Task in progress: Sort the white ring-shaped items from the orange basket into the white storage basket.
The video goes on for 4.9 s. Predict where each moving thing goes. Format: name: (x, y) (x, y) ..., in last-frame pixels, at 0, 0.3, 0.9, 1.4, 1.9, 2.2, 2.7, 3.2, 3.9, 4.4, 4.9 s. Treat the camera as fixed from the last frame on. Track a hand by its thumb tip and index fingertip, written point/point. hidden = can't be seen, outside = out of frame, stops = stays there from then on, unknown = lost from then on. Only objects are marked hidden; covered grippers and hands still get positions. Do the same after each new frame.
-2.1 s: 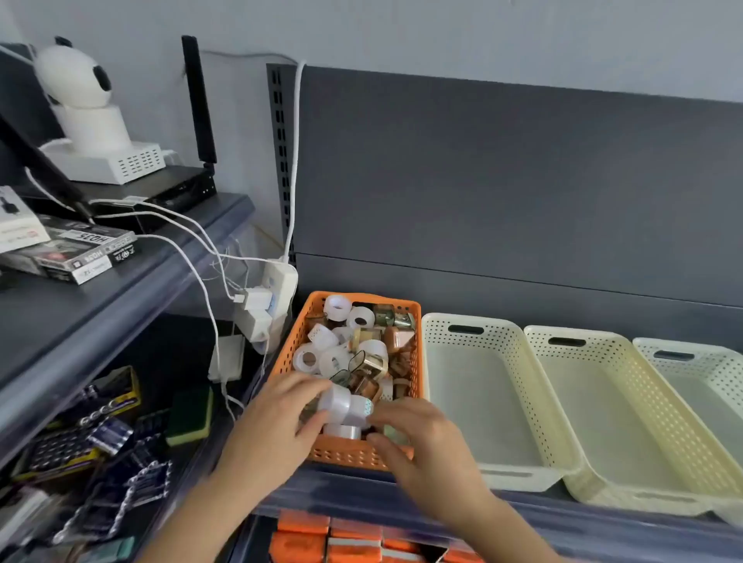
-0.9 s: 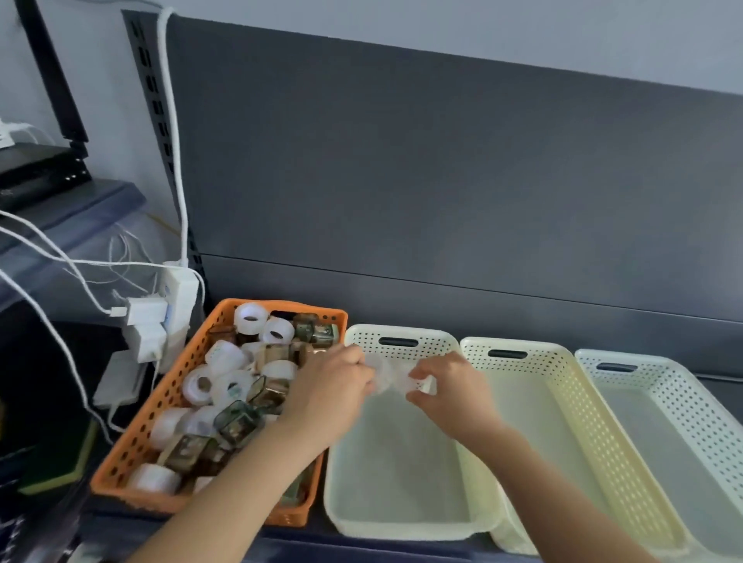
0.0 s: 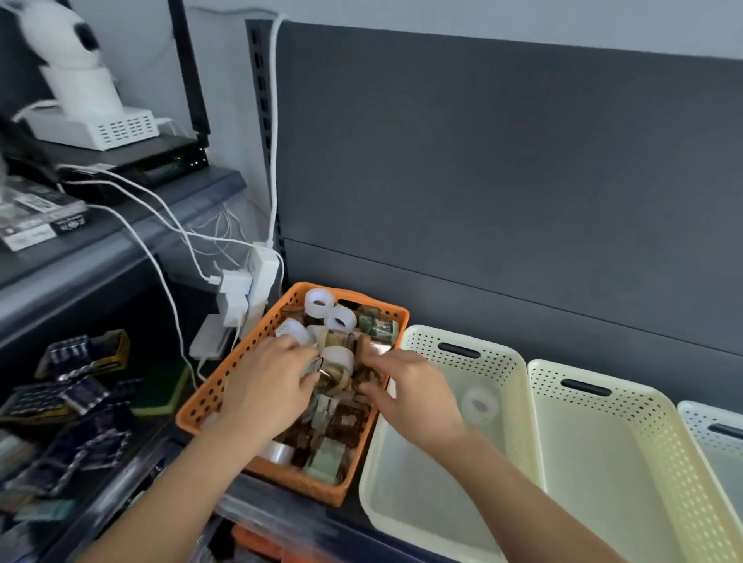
green translucent sharpener: (292, 392) (291, 393) (388, 371) (587, 413) (574, 416) (567, 415) (555, 411) stops
olive translucent sharpener: (333, 378) (321, 377) (427, 350) (610, 422) (593, 420) (608, 424) stops
olive translucent sharpener: (249, 412) (249, 412) (249, 412) (249, 412) (249, 412) (249, 412) (260, 411) (271, 409) (559, 438) (584, 495) (575, 489)
brown translucent sharpener: hidden hidden hidden hidden hidden hidden (347, 414) (340, 405) (592, 440) (611, 492) (648, 498)
left hand: (322, 369)/(323, 347) (294, 401)/(296, 369) (390, 370)/(396, 339) (582, 414)/(582, 398) (557, 415)/(570, 376) (484, 394)/(492, 380) (272, 417)/(287, 413) (262, 411)/(264, 415) (570, 445)/(577, 406) (556, 468)/(563, 464) (504, 441)/(518, 420)
right hand: (361, 382)/(362, 361) (319, 386)/(320, 347) (425, 364)/(433, 343) (619, 423)/(628, 411) (612, 447)/(614, 439) (539, 397)/(533, 380) (341, 422)/(338, 399) (327, 415)/(326, 385) (587, 453)/(591, 425) (632, 497)/(628, 477) (556, 457)/(549, 425)

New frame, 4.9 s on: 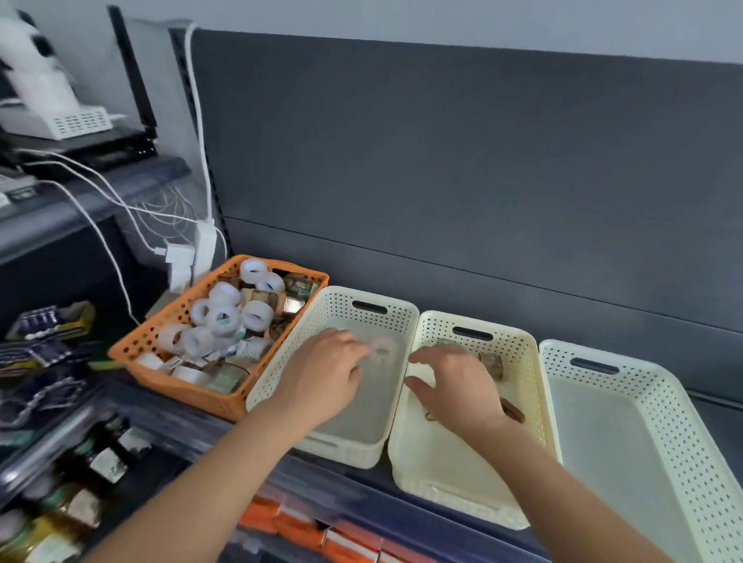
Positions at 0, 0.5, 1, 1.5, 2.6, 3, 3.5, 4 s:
white tape roll: hidden hidden hidden (224, 304) (321, 381) stops
white tape roll: (257, 316) (257, 316) (246, 319) (275, 301) (337, 368) (360, 394) stops
white tape roll: hidden hidden hidden hidden hidden hidden (191, 317) (302, 343)
white tape roll: hidden (198, 383) (198, 383) (198, 383) (188, 380) (185, 378) (199, 339) (329, 351)
left hand: (358, 358)/(375, 344) (175, 351)/(190, 343) (186, 341)/(199, 333) (226, 313)/(222, 301) (215, 344)/(227, 349) (137, 359)/(158, 363) (178, 321)/(187, 314) (302, 341)/(310, 334)
right hand: (404, 372)/(405, 350) (226, 356)/(232, 338) (244, 319)/(242, 297) (270, 305)/(278, 299) (243, 360)/(249, 350) (177, 370)/(185, 378) (193, 335)/(198, 330) (329, 357)/(334, 350)

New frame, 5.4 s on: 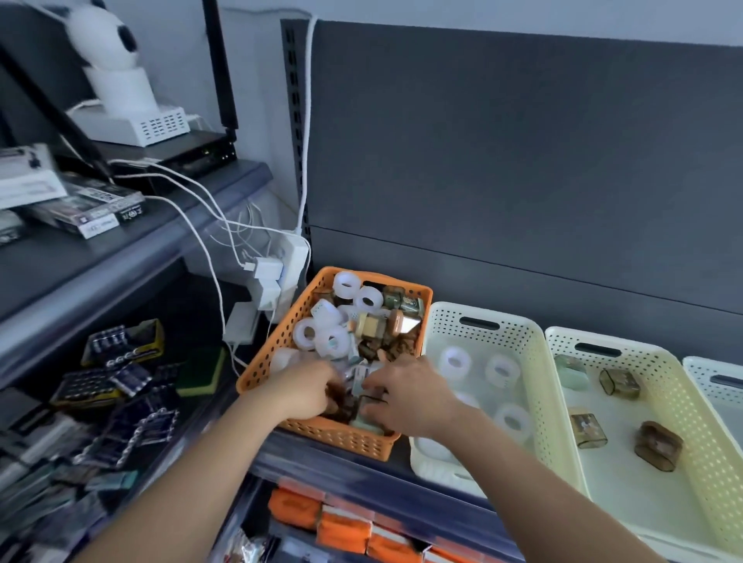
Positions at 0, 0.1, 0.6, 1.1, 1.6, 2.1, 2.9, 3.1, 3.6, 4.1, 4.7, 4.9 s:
brown translucent sharpener: (338, 402) (339, 398) (344, 379) (513, 366) (621, 460) (594, 466) stops
green translucent sharpener: (370, 414) (367, 414) (378, 382) (555, 376) (651, 471) (645, 468) (636, 463) stops
brown translucent sharpener: hidden hidden hidden (300, 400) (300, 400) (300, 400) (313, 402) (317, 403) (329, 378) (327, 371) (537, 373) (621, 440)
olive translucent sharpener: hidden hidden hidden hidden hidden hidden hidden hidden (352, 412) (359, 379) (604, 389) (677, 449)
left hand: (335, 402)/(348, 382) (330, 403)/(345, 385) (347, 397)/(355, 362) (517, 387)/(521, 345) (631, 475)/(609, 447) (593, 419)/(585, 399) (301, 399)/(311, 382) (304, 401)/(309, 393) (327, 398)/(340, 366) (335, 389)/(344, 349) (547, 393)/(557, 353) (631, 456)/(646, 422)
right hand: (364, 398)/(368, 389) (356, 404)/(363, 399) (369, 386)/(363, 354) (541, 374)/(563, 352) (669, 464)/(647, 445) (607, 419)/(594, 394) (372, 410)/(345, 417) (362, 416)/(341, 406) (353, 401)/(332, 396) (365, 392)/(353, 371) (595, 382)/(599, 364) (664, 453)/(667, 447)

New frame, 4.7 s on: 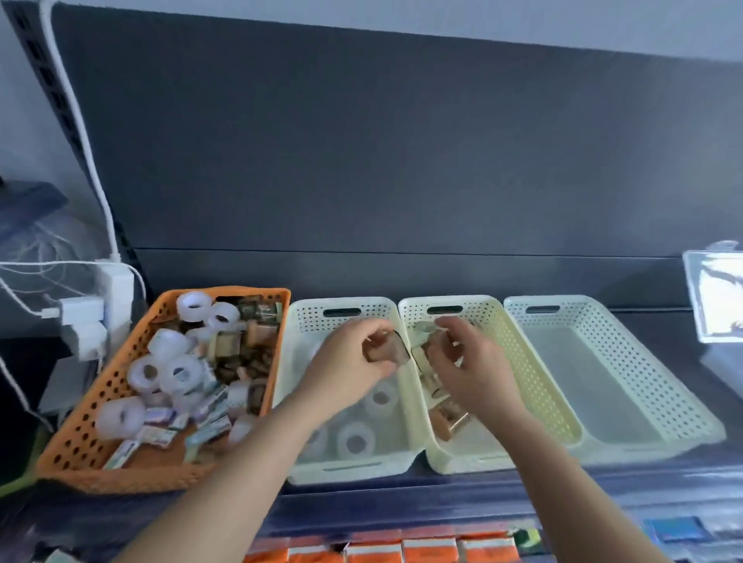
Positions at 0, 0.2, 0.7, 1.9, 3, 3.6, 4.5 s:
brown translucent sharpener: (387, 347) (464, 385) (481, 438) stops
olive translucent sharpener: (439, 346) (502, 378) (517, 433) stops
white tape roll: (120, 418) (120, 418) (120, 418) hidden hidden (212, 346) (356, 377)
white tape roll: (181, 375) (181, 375) (181, 375) (181, 375) (182, 373) (229, 320) (391, 388)
left hand: (395, 364)/(398, 324) (471, 397)/(478, 363) (476, 412)/(468, 395) (122, 419)/(138, 412) (144, 417)/(150, 420) (206, 346)/(200, 349) (347, 381)/(356, 350)
right hand: (432, 342)/(435, 325) (495, 385)/(497, 379) (493, 402)/(494, 398) (230, 436)/(191, 439) (179, 393)/(181, 367) (233, 333)/(242, 332) (385, 382)/(381, 373)

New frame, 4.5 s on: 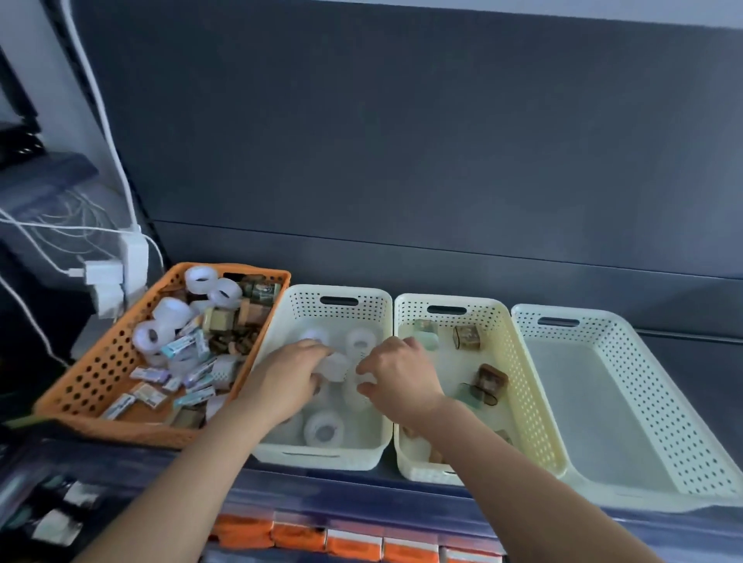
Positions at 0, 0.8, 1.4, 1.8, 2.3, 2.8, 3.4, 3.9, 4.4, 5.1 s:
olive translucent sharpener: (188, 418) (190, 416) (181, 343) (230, 308) (406, 332) (439, 353) (430, 353) stops
brown translucent sharpener: (253, 313) (253, 313) (263, 304) (270, 297) (444, 334) (465, 367) stops
white tape roll: hidden hidden hidden hidden (150, 336) (150, 336) (150, 336) (143, 333) (157, 333) (181, 307)
white tape roll: (217, 407) (217, 407) (217, 407) (217, 407) (217, 407) (217, 407) (218, 410) (219, 412) (184, 400) (215, 317)
left hand: (320, 369)/(336, 340) (190, 424)/(199, 409) (186, 351)/(182, 336) (230, 315)/(227, 284) (406, 341)/(410, 304) (416, 365)/(435, 357) (271, 342)/(286, 331) (132, 364)/(159, 348) (126, 344)/(152, 340) (162, 307)/(170, 307)
right hand: (357, 376)/(357, 366) (199, 401)/(214, 386) (252, 321)/(246, 294) (256, 307)/(269, 273) (437, 340)/(446, 315) (462, 371)/(459, 355) (319, 347)/(316, 331) (215, 405)/(207, 398) (171, 400)/(187, 388) (218, 328)/(219, 318)

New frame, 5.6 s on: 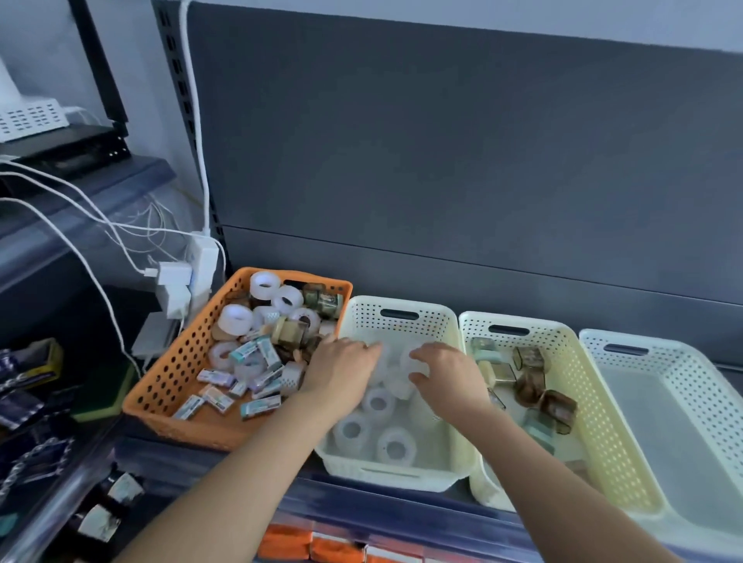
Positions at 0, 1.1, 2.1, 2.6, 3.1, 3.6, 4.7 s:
white tape roll: (377, 362) (356, 372) stops
bunch of small wrapped erasers: (203, 403) (223, 402) (227, 408) (230, 404) (225, 388) (221, 382) (375, 311)
bunch of small wrapped erasers: (260, 406) (250, 410) (248, 433) (248, 429) (279, 432) (255, 419) (408, 331)
left hand: (355, 356)/(375, 344) (210, 413)/(227, 396) (212, 415)/(221, 400) (218, 418)/(231, 400) (232, 407)/(236, 389) (231, 392)/(236, 377) (379, 332)/(385, 316)
right hand: (413, 369)/(409, 350) (233, 421)/(247, 398) (265, 409)/(263, 409) (252, 420)/(248, 419) (295, 410)/(291, 412) (267, 403)/(269, 402) (403, 326)/(402, 326)

